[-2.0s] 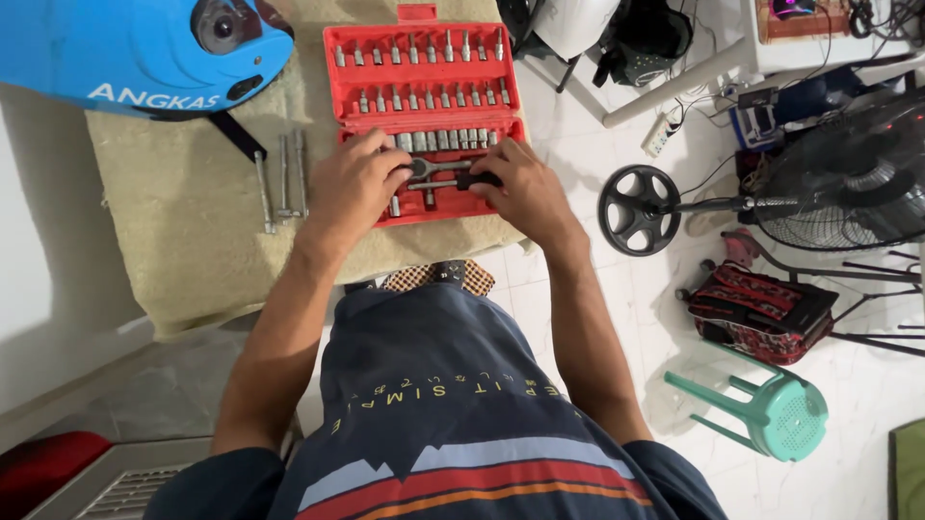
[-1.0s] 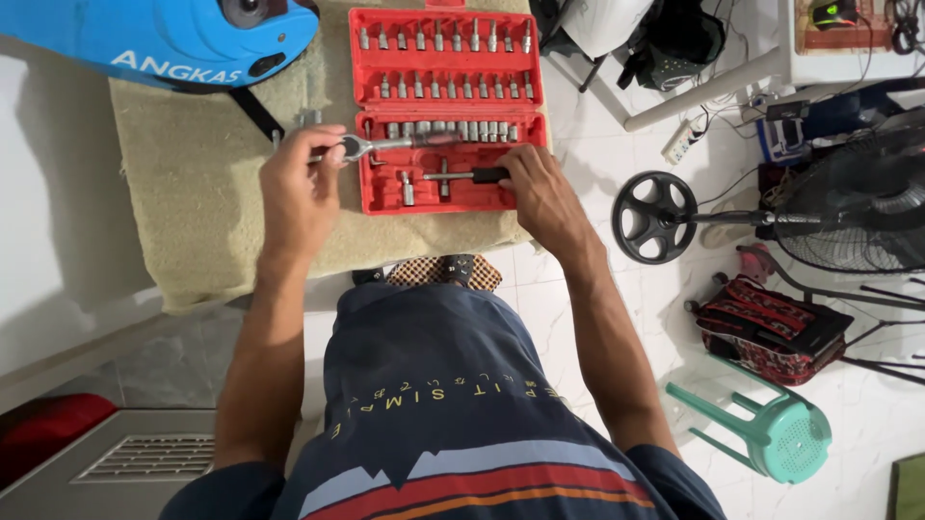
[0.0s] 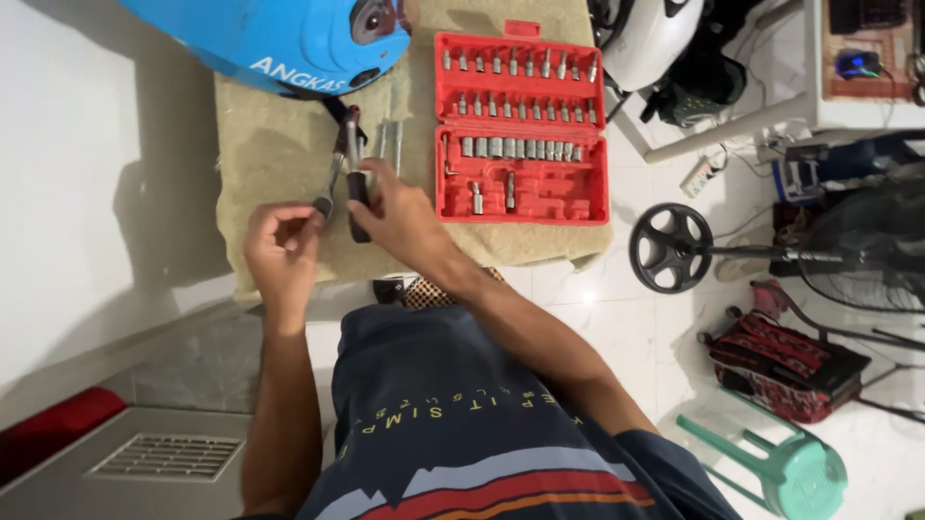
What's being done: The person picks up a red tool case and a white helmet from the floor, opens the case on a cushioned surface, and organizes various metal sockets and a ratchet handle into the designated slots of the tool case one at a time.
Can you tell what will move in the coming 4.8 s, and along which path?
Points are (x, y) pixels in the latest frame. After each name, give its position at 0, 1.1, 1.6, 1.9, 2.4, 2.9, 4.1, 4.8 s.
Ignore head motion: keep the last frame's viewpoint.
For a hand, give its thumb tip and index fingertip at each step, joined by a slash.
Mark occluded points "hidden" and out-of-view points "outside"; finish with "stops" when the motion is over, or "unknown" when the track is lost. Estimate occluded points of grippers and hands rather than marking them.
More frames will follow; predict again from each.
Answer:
ratchet wrench with red and black grip: (335, 165) (306, 187) stops
black-handled socket driver: (356, 181) (311, 200) stops
small chrome socket: (577, 153) (577, 153) (593, 138) hidden hidden hidden hidden hidden
small chrome socket: (568, 152) (568, 152) (568, 152) (546, 166) (546, 184) (545, 202) hidden hidden
small chrome socket: (559, 150) (559, 150) (559, 150) (559, 150) (559, 150) (539, 163) hidden hidden
left hand: (316, 218)/(306, 212) (478, 181)/(480, 159) (485, 175)/(483, 154) (486, 181)/(483, 163) (487, 176)/(492, 149) (497, 162)/(501, 151) (418, 157)/(412, 142) (383, 145)/(383, 134)
right hand: (351, 206)/(362, 161) (526, 170)/(532, 154) (555, 148)/(548, 142) (508, 175)/(508, 159) (513, 174)/(526, 156) (516, 161)/(526, 154) (520, 175)/(531, 169) (386, 191)/(391, 170)

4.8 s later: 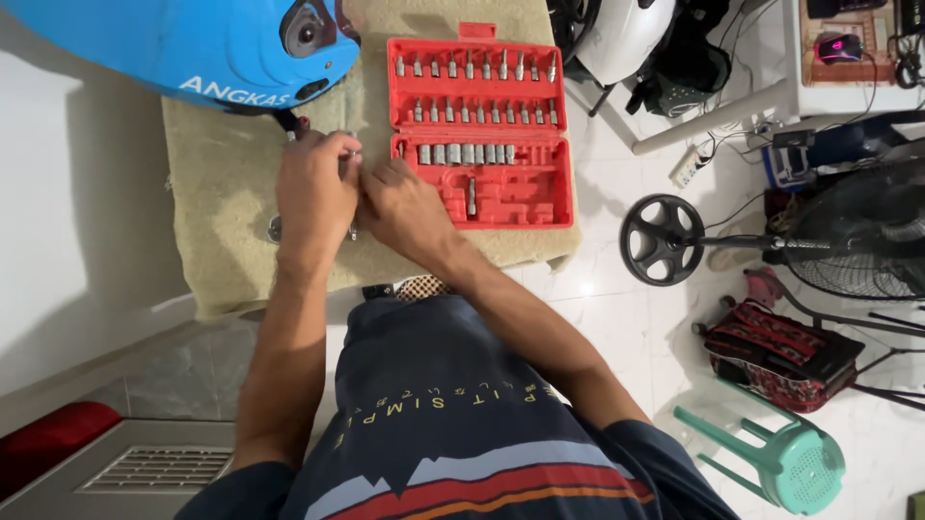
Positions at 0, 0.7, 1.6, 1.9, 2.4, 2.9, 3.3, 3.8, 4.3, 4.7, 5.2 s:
large chrome socket: (425, 153) (383, 174) hidden hidden hidden hidden hidden hidden hidden hidden hidden
large chrome socket: (439, 153) (439, 153) (439, 153) (403, 170) (386, 172) hidden hidden hidden hidden hidden hidden
large chrome socket: (454, 153) hidden hidden hidden hidden hidden hidden (397, 162) stops
left hand: (356, 160)/(354, 149) (393, 178)/(389, 159) (383, 174)/(399, 160) (377, 171)/(390, 159) (374, 175)/(382, 159) (379, 168)/(379, 151) (377, 171)/(379, 154) (384, 161)/(378, 153) (388, 160)/(385, 150) (386, 164)/(394, 151) (391, 165)/(386, 153)
right hand: (362, 206)/(365, 184) (428, 174)/(423, 159) (440, 148)/(436, 149) (414, 173)/(407, 151) (396, 172)/(395, 164) (397, 169)/(392, 156) (400, 171)/(391, 157) (403, 171)/(395, 149) (406, 173)/(404, 160) (414, 158)/(405, 142) (412, 167)/(412, 154)

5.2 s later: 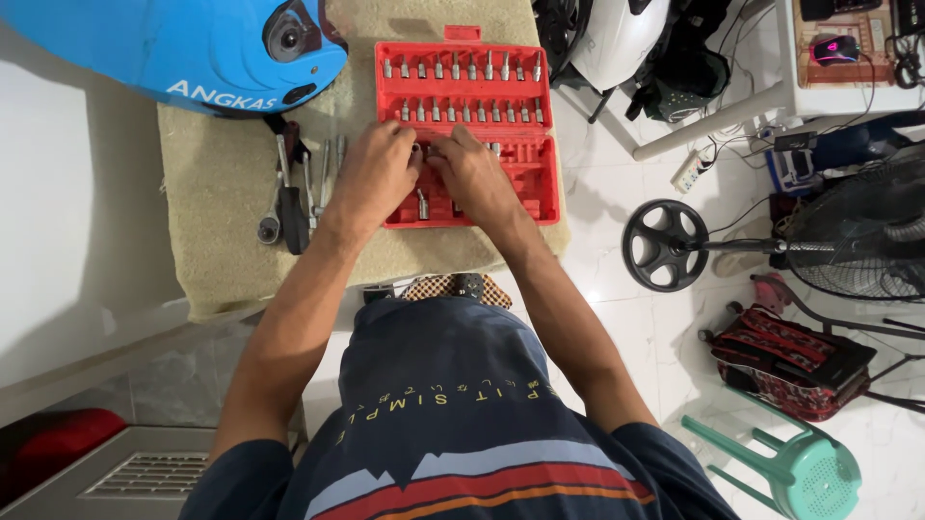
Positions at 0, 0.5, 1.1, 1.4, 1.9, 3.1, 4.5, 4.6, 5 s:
medium chrome socket: hidden hidden (452, 131) (452, 131) (452, 131) hidden hidden hidden (365, 175)
slim chrome socket: (492, 143) (492, 143) (492, 143) (492, 143) (492, 143) (492, 143) (399, 175) (395, 177) (414, 167)
slim chrome socket: (496, 149) (496, 149) (496, 149) (496, 149) (496, 149) (420, 160) hidden hidden (425, 185)
left hand: (415, 158)/(411, 146) (347, 141)/(338, 129) (344, 165)/(343, 145) (345, 156)/(352, 136) (390, 185)/(389, 159) (384, 189)/(386, 174) (377, 200)/(374, 179) (375, 198)/(371, 180) (375, 191)/(368, 177)
right hand: (436, 161)/(435, 147) (411, 157)/(414, 145) (382, 163)/(376, 142) (361, 191)/(350, 161) (438, 172)/(441, 151) (421, 171)/(437, 140) (402, 189)/(413, 185) (402, 188)/(410, 184) (434, 170)/(421, 170)

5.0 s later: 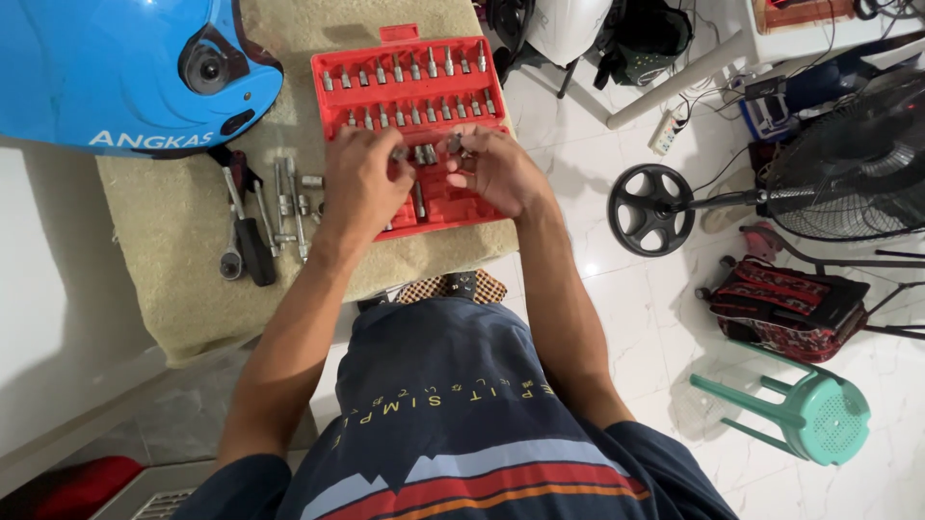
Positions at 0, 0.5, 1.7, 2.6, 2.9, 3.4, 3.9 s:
medium chrome socket: (419, 155) (419, 155) (435, 145) hidden hidden hidden hidden
medium chrome socket: (429, 153) (456, 151) (453, 146) hidden hidden hidden hidden
slim chrome socket: (465, 163) (481, 153) (490, 150) hidden hidden hidden hidden
left hand: (409, 163)/(401, 149) (393, 136)/(402, 132) (432, 156)/(422, 149) (396, 151)/(393, 140) (400, 169)/(397, 143) (394, 171)/(387, 135) (393, 140)/(385, 122)
right hand: (470, 138)/(457, 139) (441, 155)/(462, 152) (447, 145)/(445, 145) (406, 159)/(406, 144) (401, 176)/(407, 134) (428, 173)/(418, 132) (519, 111)/(521, 97)

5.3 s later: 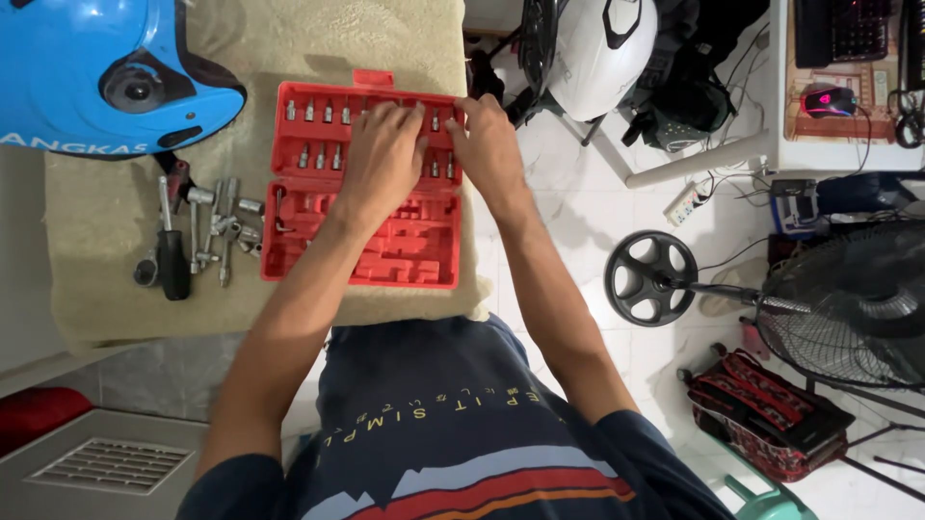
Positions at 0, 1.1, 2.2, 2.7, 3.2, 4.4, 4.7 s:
screwdriver bit socket: hidden (441, 109) (327, 167) (304, 187) hidden hidden hidden
screwdriver bit socket: hidden (399, 117) (287, 165) hidden hidden hidden hidden
left hand: (421, 141)/(421, 106) (409, 116)/(396, 106) (312, 162)/(299, 154) (308, 185)/(305, 173) (323, 177)/(319, 163) (466, 160)/(457, 157) (466, 160)/(448, 153)
right hand: (451, 123)/(457, 104) (448, 99)/(456, 97) (342, 159)/(338, 144) (339, 202)/(327, 187) (464, 137)/(465, 126) (493, 152)/(503, 147) (488, 159)/(499, 157)

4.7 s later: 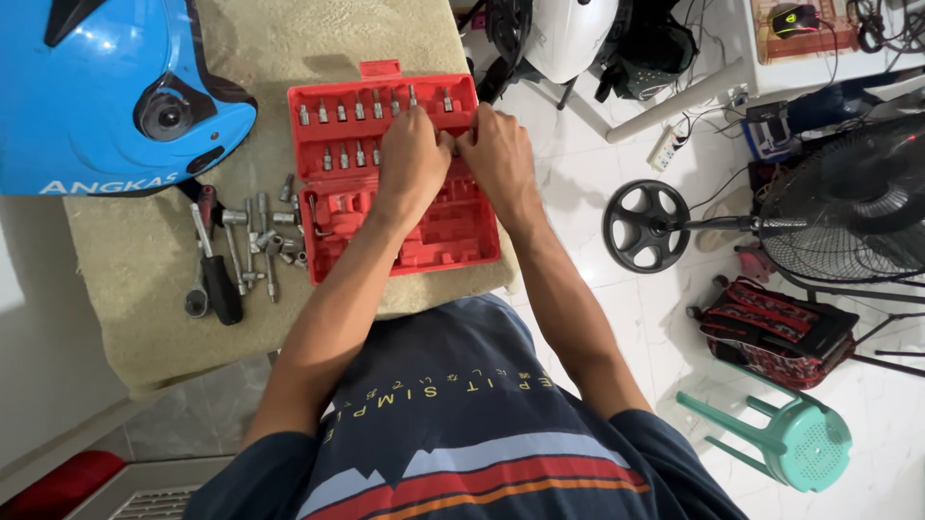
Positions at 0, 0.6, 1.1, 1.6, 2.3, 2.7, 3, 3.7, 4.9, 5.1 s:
short bit socket: hidden hidden hidden (451, 151) (449, 125) (342, 148) hidden hidden hidden hidden
short bit socket: hidden hidden hidden hidden (414, 112) (325, 146) hidden hidden hidden hidden
left hand: (446, 134)/(427, 128) (446, 127)/(427, 106) (435, 149)/(431, 138) (445, 148)/(427, 143) (417, 108)/(398, 102) (334, 141)/(319, 143) (326, 154)/(317, 136) (426, 155)/(421, 146) (422, 155)/(406, 149) (421, 149)/(403, 144)
right hand: (468, 132)/(480, 130) (470, 129)/(481, 127) (458, 134)/(461, 132) (454, 143)/(464, 138) (458, 120)/(462, 106) (366, 160)/(353, 141) (349, 169)/(336, 143) (453, 146)/(458, 130) (429, 151)/(433, 118) (426, 148)/(431, 120)

